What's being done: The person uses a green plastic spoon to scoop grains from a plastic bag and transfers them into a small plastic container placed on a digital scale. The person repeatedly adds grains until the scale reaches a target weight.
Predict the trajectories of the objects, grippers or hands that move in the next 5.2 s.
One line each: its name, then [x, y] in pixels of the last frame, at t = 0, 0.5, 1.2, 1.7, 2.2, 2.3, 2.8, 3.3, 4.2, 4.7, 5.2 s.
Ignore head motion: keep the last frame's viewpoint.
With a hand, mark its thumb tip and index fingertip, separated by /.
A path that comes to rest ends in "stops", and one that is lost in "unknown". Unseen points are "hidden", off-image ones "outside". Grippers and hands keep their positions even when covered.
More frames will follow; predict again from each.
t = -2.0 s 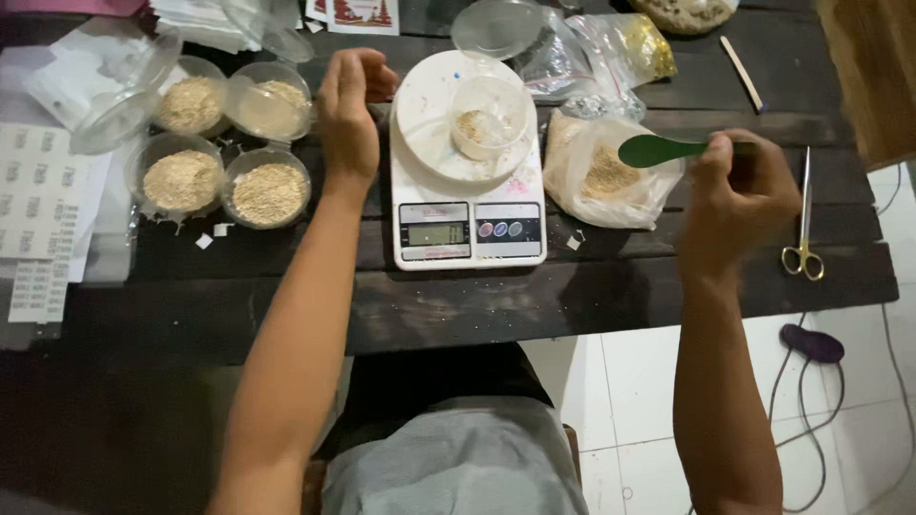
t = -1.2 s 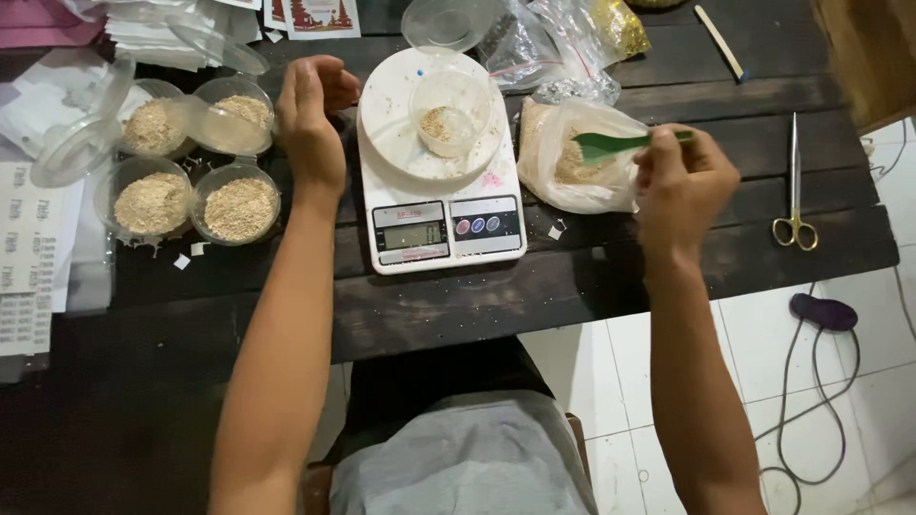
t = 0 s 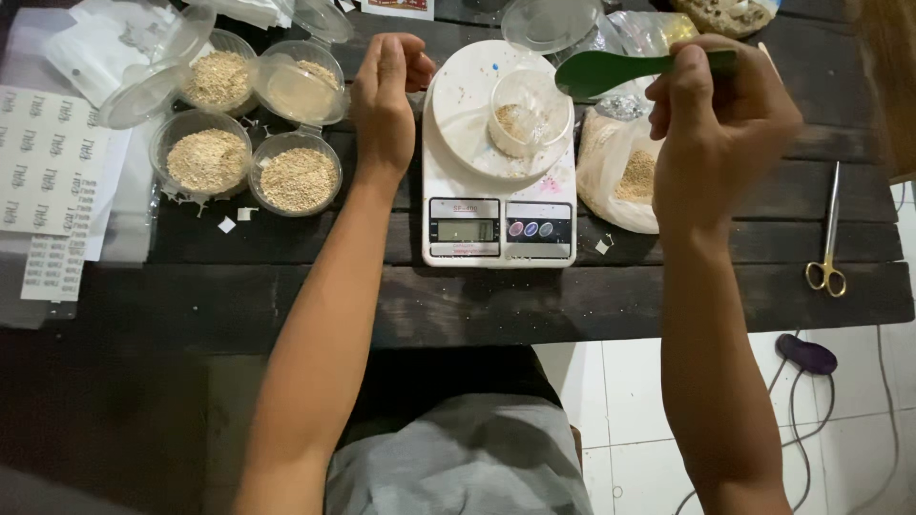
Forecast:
green plastic spoon: [630, 67] [714, 114] [712, 169] [687, 171] [713, 160] [716, 151] [640, 77] [667, 80] [704, 169] [685, 171] [700, 163]
right hand: [690, 51]/[673, 53] [772, 105]/[760, 112] [750, 165]/[740, 164] [718, 159]/[701, 167] [756, 151]/[745, 163] [763, 142]/[751, 155] [684, 57]/[666, 60] [720, 61]/[708, 65] [737, 163]/[726, 159] [718, 157]/[699, 170] [744, 156]/[728, 160]

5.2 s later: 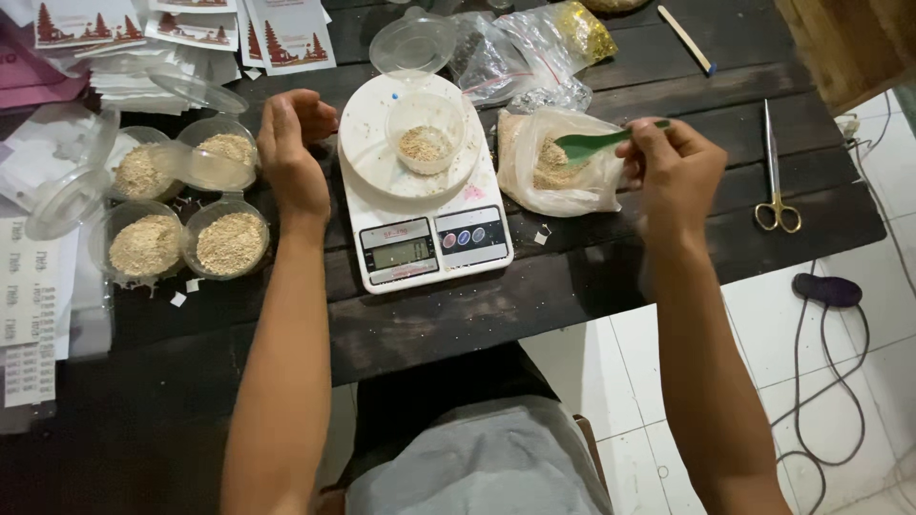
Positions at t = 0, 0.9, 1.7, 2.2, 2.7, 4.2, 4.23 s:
green plastic spoon: [601, 140] [493, 73] [621, 136] [588, 150] [612, 132] [618, 145] [617, 146]
right hand: [637, 124]/[625, 132] [529, 54]/[521, 55] [643, 122]/[641, 118] [610, 137]/[602, 134] [650, 117]/[642, 119] [646, 133]/[643, 129] [647, 133]/[643, 129]

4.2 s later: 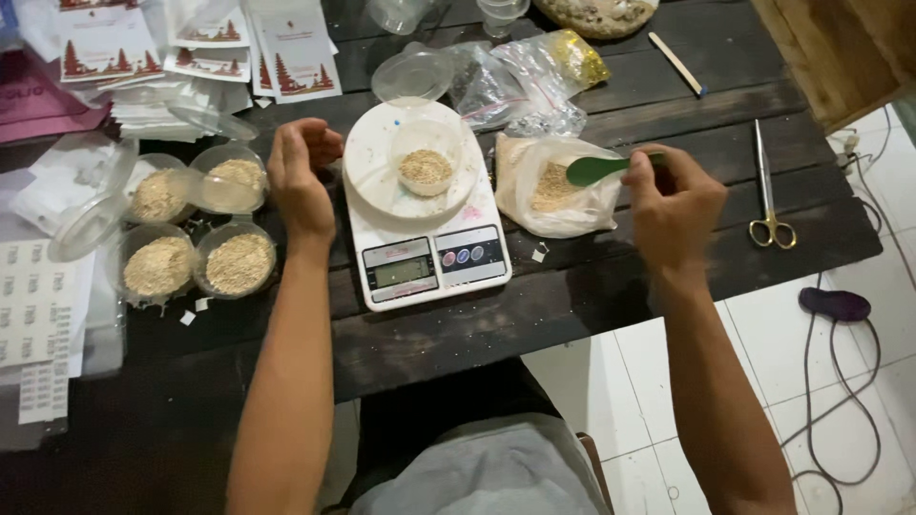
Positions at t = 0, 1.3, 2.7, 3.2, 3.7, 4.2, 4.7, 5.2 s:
green plastic spoon: [608, 166] [599, 142] [534, 114] [609, 157] [593, 170] [593, 166] [605, 137] [500, 110]
right hand: [636, 154]/[632, 150] [636, 126]/[627, 128] [572, 95]/[559, 98] [642, 144]/[634, 142] [617, 155]/[611, 154] [617, 152]/[610, 153] [640, 120]/[633, 124] [531, 88]/[524, 90]

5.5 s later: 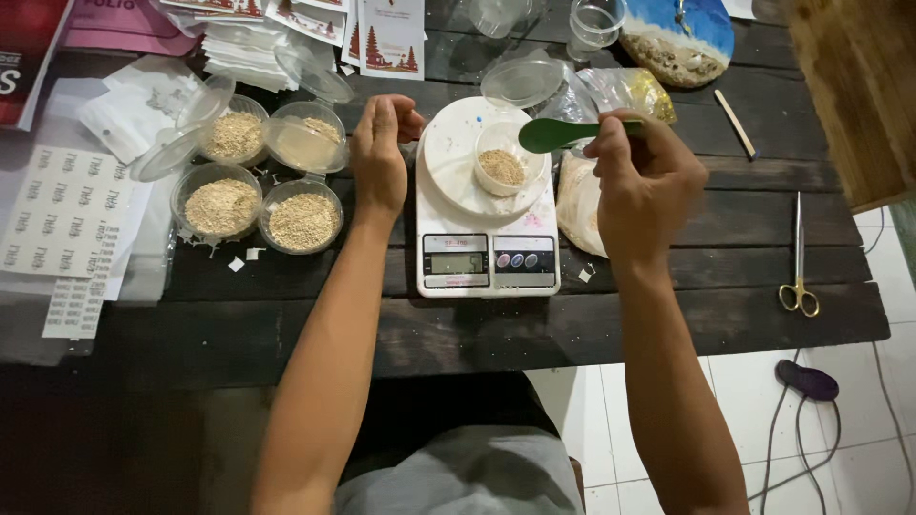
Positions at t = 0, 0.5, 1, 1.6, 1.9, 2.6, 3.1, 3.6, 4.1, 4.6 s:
green plastic spoon: [572, 132] [662, 174] [674, 201] [648, 203] [668, 203] [618, 147] [571, 141] [678, 189] [674, 204] [647, 205]
right hand: [609, 118]/[600, 115] [704, 166]/[687, 172] [705, 195]/[700, 192] [676, 196]/[668, 194] [698, 198]/[691, 197] [657, 139]/[643, 144] [608, 136]/[594, 131] [724, 185]/[710, 187] [707, 201]/[700, 197] [679, 200]/[672, 196]

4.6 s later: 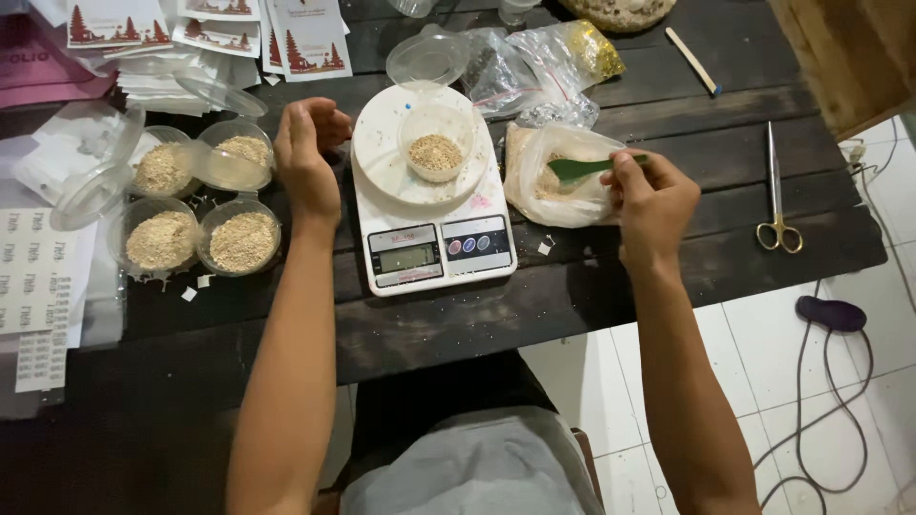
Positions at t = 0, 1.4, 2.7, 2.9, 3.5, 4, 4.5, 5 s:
green plastic spoon: [590, 167] [495, 104] [591, 167] [587, 165] [600, 165] [592, 136] [480, 112] [606, 159]
right hand: [621, 157]/[613, 154] [531, 92]/[520, 89] [630, 168]/[611, 147] [625, 161]/[610, 148] [639, 155]/[625, 156] [634, 124]/[617, 127] [508, 101]/[499, 96] [644, 145]/[628, 148]

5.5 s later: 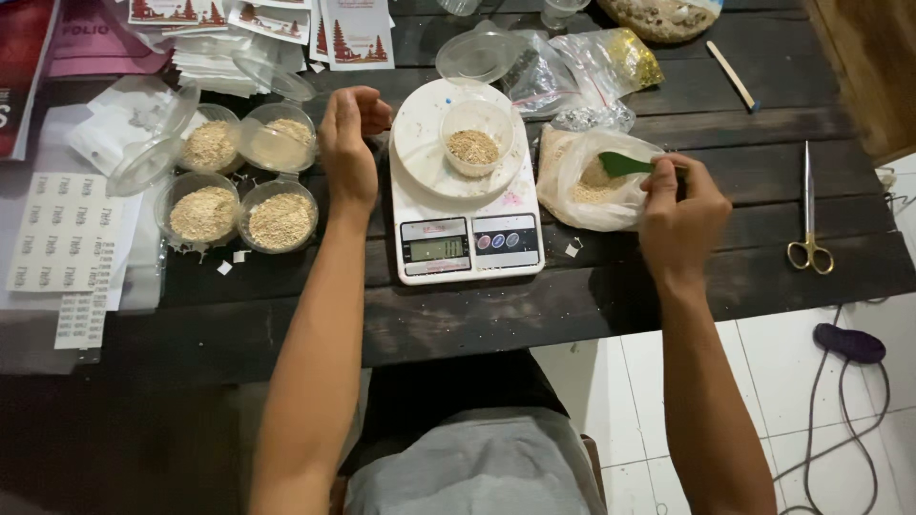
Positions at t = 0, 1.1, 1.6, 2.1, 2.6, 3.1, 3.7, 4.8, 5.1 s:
green plastic spoon: [637, 166] [513, 103] [612, 140] [632, 187] [627, 186] [627, 187] [648, 198] [689, 196] [635, 201]
right hand: [664, 162]/[654, 161] [547, 94]/[538, 96] [659, 131]/[643, 137] [678, 177]/[655, 183] [673, 173]/[652, 182] [672, 174]/[653, 182] [695, 186]/[677, 189] [750, 198]/[728, 198] [681, 192]/[660, 197]

